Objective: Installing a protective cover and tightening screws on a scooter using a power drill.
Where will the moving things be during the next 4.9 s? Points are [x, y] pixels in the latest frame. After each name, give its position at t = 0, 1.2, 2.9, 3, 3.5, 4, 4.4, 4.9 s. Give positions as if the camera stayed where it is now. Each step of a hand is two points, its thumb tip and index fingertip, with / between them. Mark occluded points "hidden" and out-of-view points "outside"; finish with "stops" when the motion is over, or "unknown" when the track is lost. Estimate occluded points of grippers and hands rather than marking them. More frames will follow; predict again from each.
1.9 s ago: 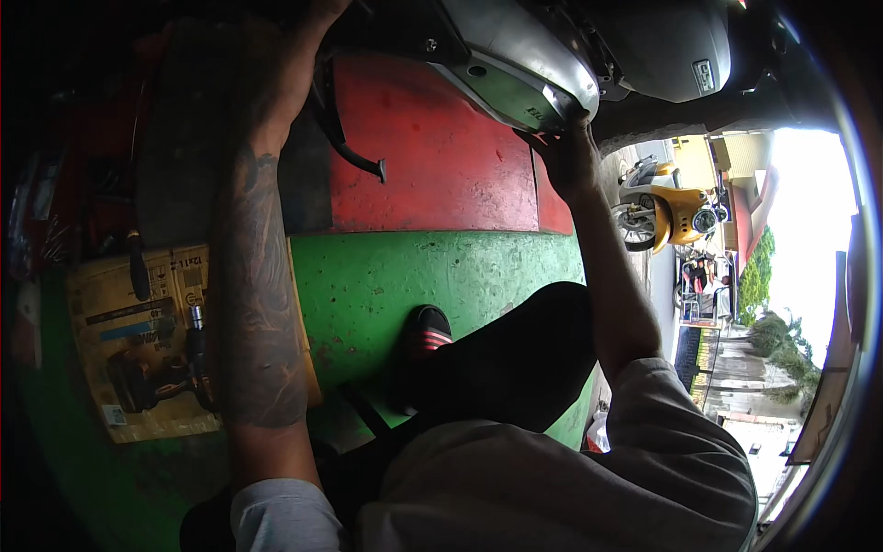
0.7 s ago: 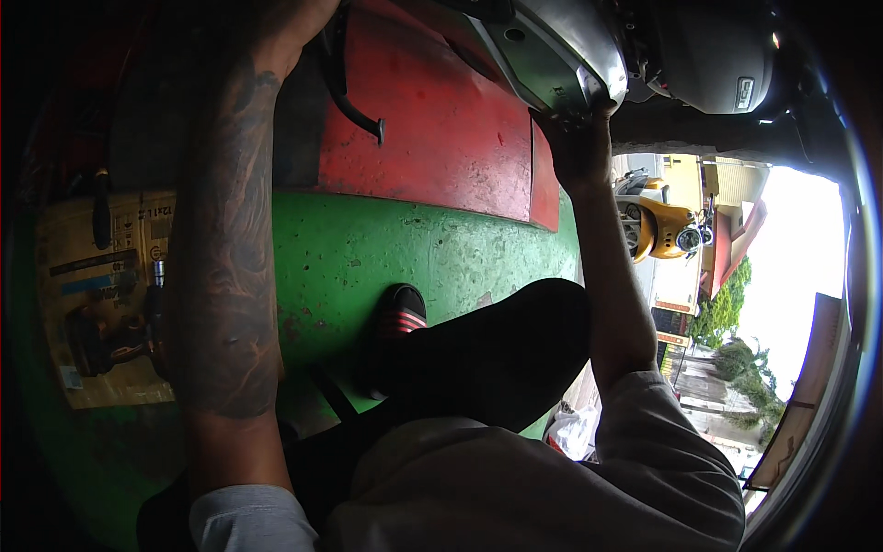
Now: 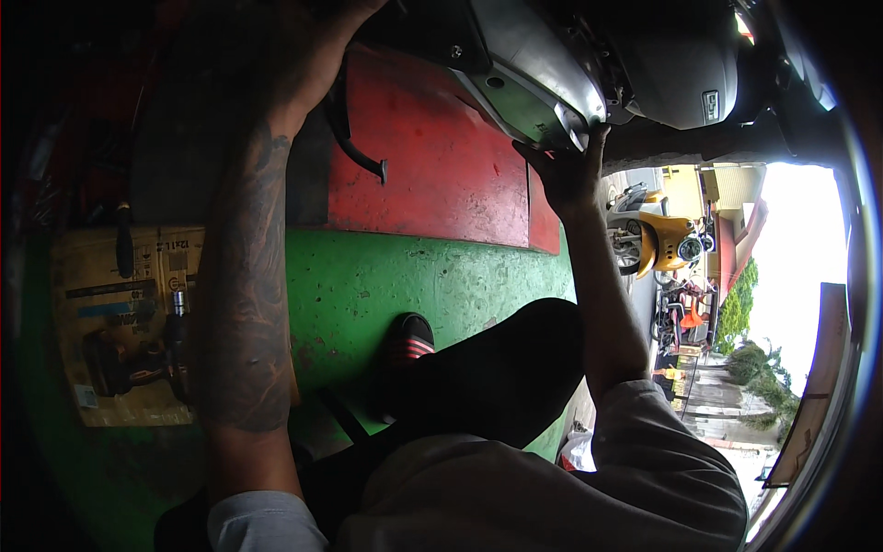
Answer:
silver and black scooter transmission cover: [494, 58] [494, 50] [475, 19] [475, 16] [480, 34] stops
bunch of metal bolts: hidden hidden [40, 212] [40, 212] [40, 212] [50, 208] [55, 227] [57, 223]
left hand: outside outside [368, 34]/[357, 19] [372, 33]/[361, 20] [125, 134]/[135, 132] [67, 217]/[60, 190] [67, 218]/[63, 210] [69, 196]/[61, 219]
right hand: [610, 125]/[559, 112] [611, 130]/[562, 120] [479, 50]/[490, 53] [478, 48]/[490, 50] [468, 82]/[468, 82] [374, 219]/[376, 211] [348, 224]/[348, 221] [328, 282]/[326, 281]

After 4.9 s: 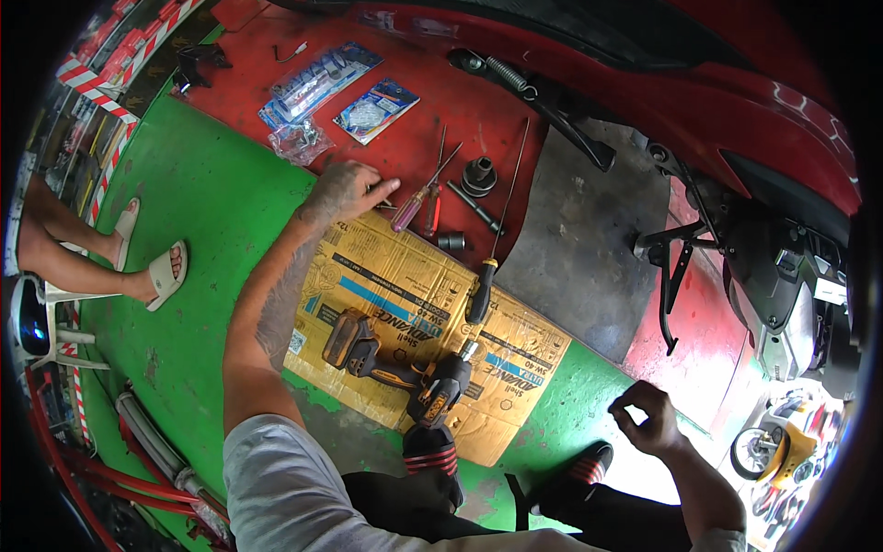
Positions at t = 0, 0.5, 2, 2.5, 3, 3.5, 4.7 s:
bunch of metal bolts: [370, 197] [523, 348] hidden hidden hidden [697, 397] [679, 402]
left hand: [394, 185]/[367, 193] [538, 345]/[529, 328] [388, 198]/[391, 185] [369, 196]/[371, 184] [375, 193]/[374, 188] [700, 380]/[701, 372] [692, 356]/[681, 355]
right hand: [614, 413]/[614, 412] [518, 284]/[487, 285] [537, 317]/[551, 301] [564, 340]/[574, 319] [574, 348]/[581, 329] [690, 354]/[675, 357] [685, 371]/[665, 377]

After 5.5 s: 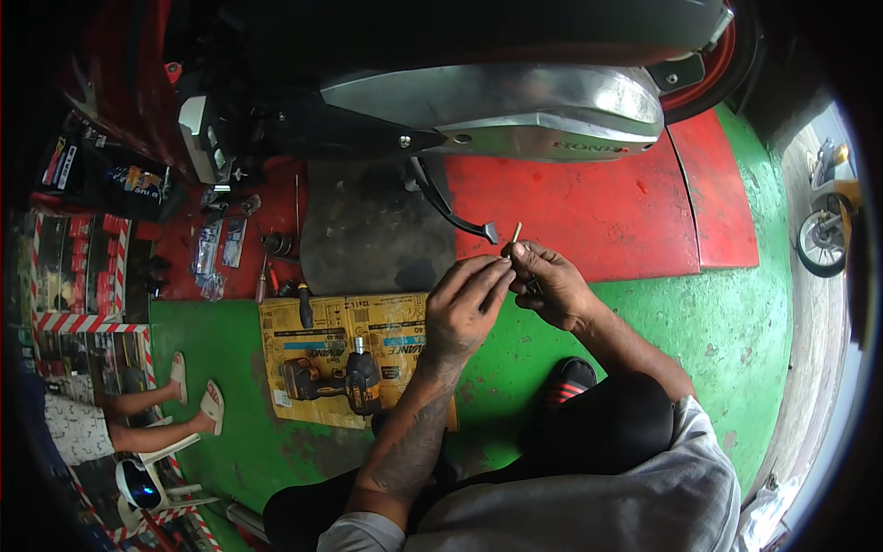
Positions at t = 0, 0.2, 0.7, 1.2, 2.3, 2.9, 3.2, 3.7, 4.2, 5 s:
bunch of metal bolts: [531, 283] [535, 275] [532, 274] [530, 275] [542, 249] [541, 259] [554, 271] hidden hidden hidden
long silver bolt: [515, 239] [449, 200] [461, 155] [457, 152] [421, 147] [421, 147] hidden hidden hidden hidden
long silver bolt: hidden hidden hidden hidden hidden [516, 246] [544, 222] [634, 173] [633, 161] [632, 154]
left hand: [509, 278]/[505, 259] [447, 242]/[434, 225] [466, 180]/[461, 169] [472, 172]/[467, 164] [534, 293]/[546, 280] [518, 223]/[512, 219] [538, 260]/[540, 240] [620, 213]/[634, 196] [630, 194]/[642, 181] [628, 178]/[638, 170]
right hand: [520, 241]/[506, 256] [534, 230]/[512, 254] [532, 232]/[509, 254] [530, 234]/[509, 256] [561, 219]/[539, 228] [517, 252]/[507, 257] [550, 223]/[528, 234] [558, 223]/[541, 238] stops

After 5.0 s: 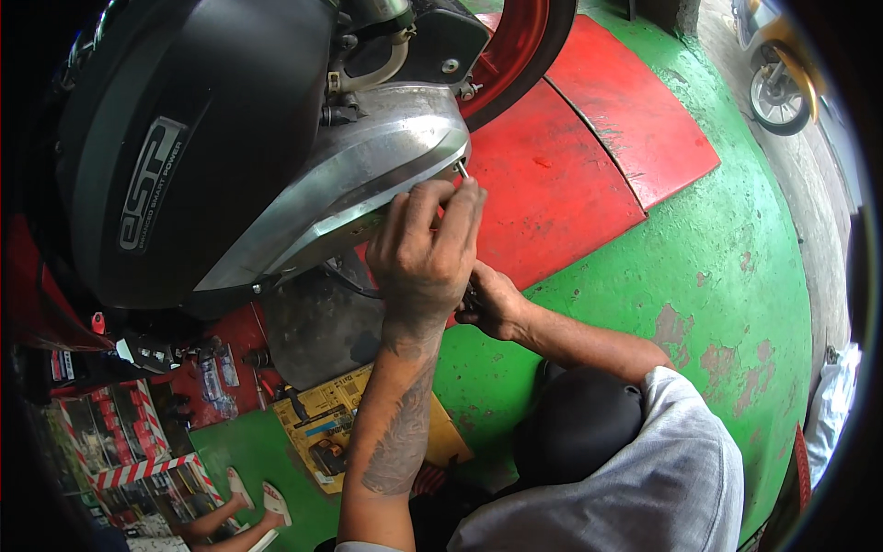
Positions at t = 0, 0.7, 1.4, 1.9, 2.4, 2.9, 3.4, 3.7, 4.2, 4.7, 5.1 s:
bunch of metal bolts: hidden hidden hidden hidden [411, 302] [366, 336] [355, 330] [347, 330] [350, 341] [362, 325] [348, 329]
long silver bolt: hidden hidden hidden hidden hidden [339, 352] [321, 333] [311, 336] [239, 290] [243, 264] hidden
left hand: [472, 197]/[470, 187] [464, 223]/[466, 180] [459, 244]/[478, 183] [457, 245]/[459, 174] [395, 320]/[392, 313] [348, 362]/[336, 342] [323, 339]/[318, 328] [302, 337]/[303, 328] [234, 296]/[231, 283] [242, 267]/[238, 260] [235, 277]/[225, 280]
right hand: [457, 257]/[447, 274] [455, 259]/[449, 279] [461, 256]/[452, 276] [457, 263]/[442, 280] [411, 269]/[389, 288] [347, 293]/[335, 326] [336, 293]/[323, 314] [334, 301]/[320, 316] [327, 310]/[326, 327] [347, 295]/[336, 312] [325, 287]/[316, 304]

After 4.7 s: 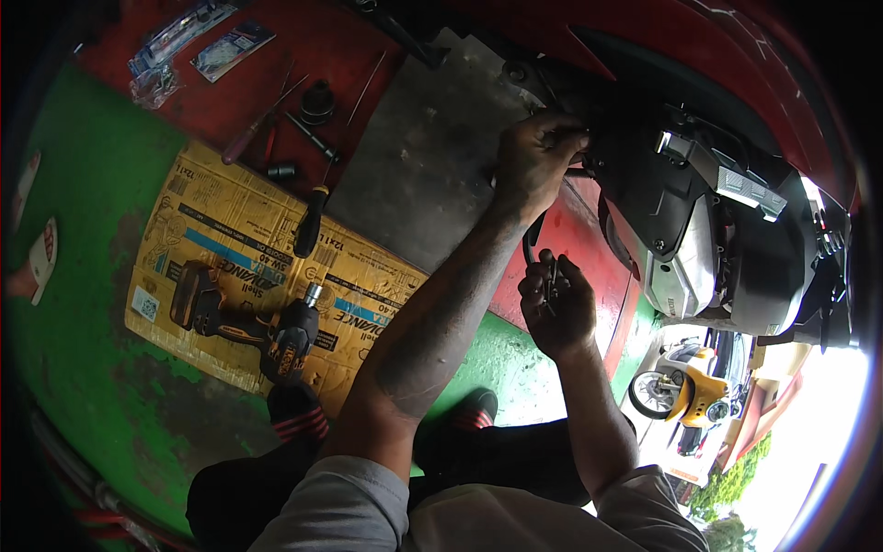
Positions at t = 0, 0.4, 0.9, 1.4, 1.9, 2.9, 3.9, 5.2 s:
left hand: [585, 136]/[586, 125] [578, 127]/[570, 107] [540, 279]/[561, 257] [534, 286]/[548, 270] [565, 197]/[568, 187] [607, 190]/[602, 178] [603, 187]/[600, 176] [594, 183]/[583, 179]
right hand: [565, 258]/[552, 256] [597, 255]/[559, 236] [600, 252]/[554, 224] [598, 254]/[552, 228] [593, 225]/[586, 258] [610, 178]/[583, 171] [615, 181]/[592, 175] [596, 182]/[596, 190]

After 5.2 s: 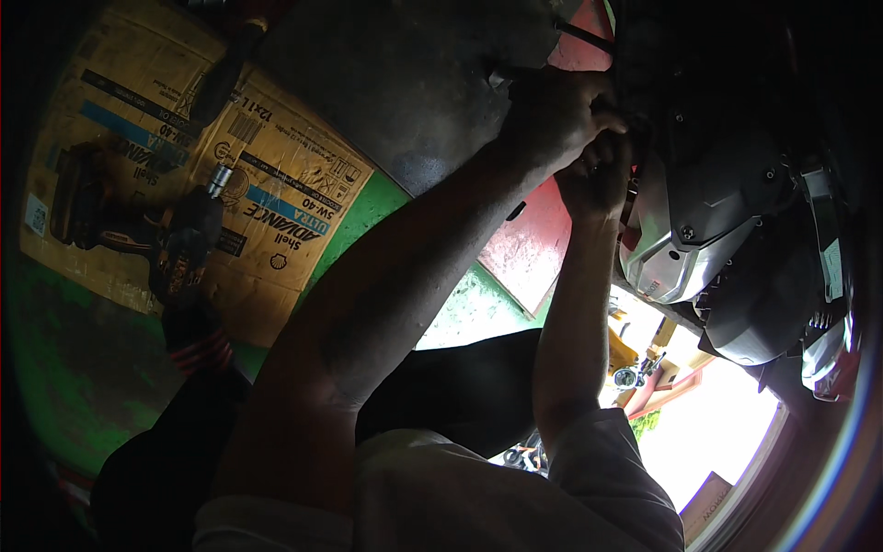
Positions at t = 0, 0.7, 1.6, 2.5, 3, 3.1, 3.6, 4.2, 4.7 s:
bunch of metal bolts: hidden hidden [556, 238] [547, 257] [540, 260] [535, 257] [531, 253] [521, 263] [558, 261]
long silver bolt: hidden hidden hidden [619, 196] [713, 44] hidden hidden hidden hidden
left hand: [630, 128]/[618, 117] [628, 133]/[619, 100] [638, 118]/[629, 69] [607, 224]/[618, 207] [706, 48]/[708, 31] [723, 63]/[730, 58] [740, 106]/[731, 87] [719, 102]/[705, 64] [687, 83]/[678, 53]
right hand: [622, 127]/[621, 135] [631, 130]/[622, 134] [603, 216]/[576, 186] [581, 239]/[561, 213] [568, 239]/[549, 220] [564, 237]/[542, 218] [561, 232]/[537, 217] [557, 239]/[530, 224] [610, 257]/[577, 218]

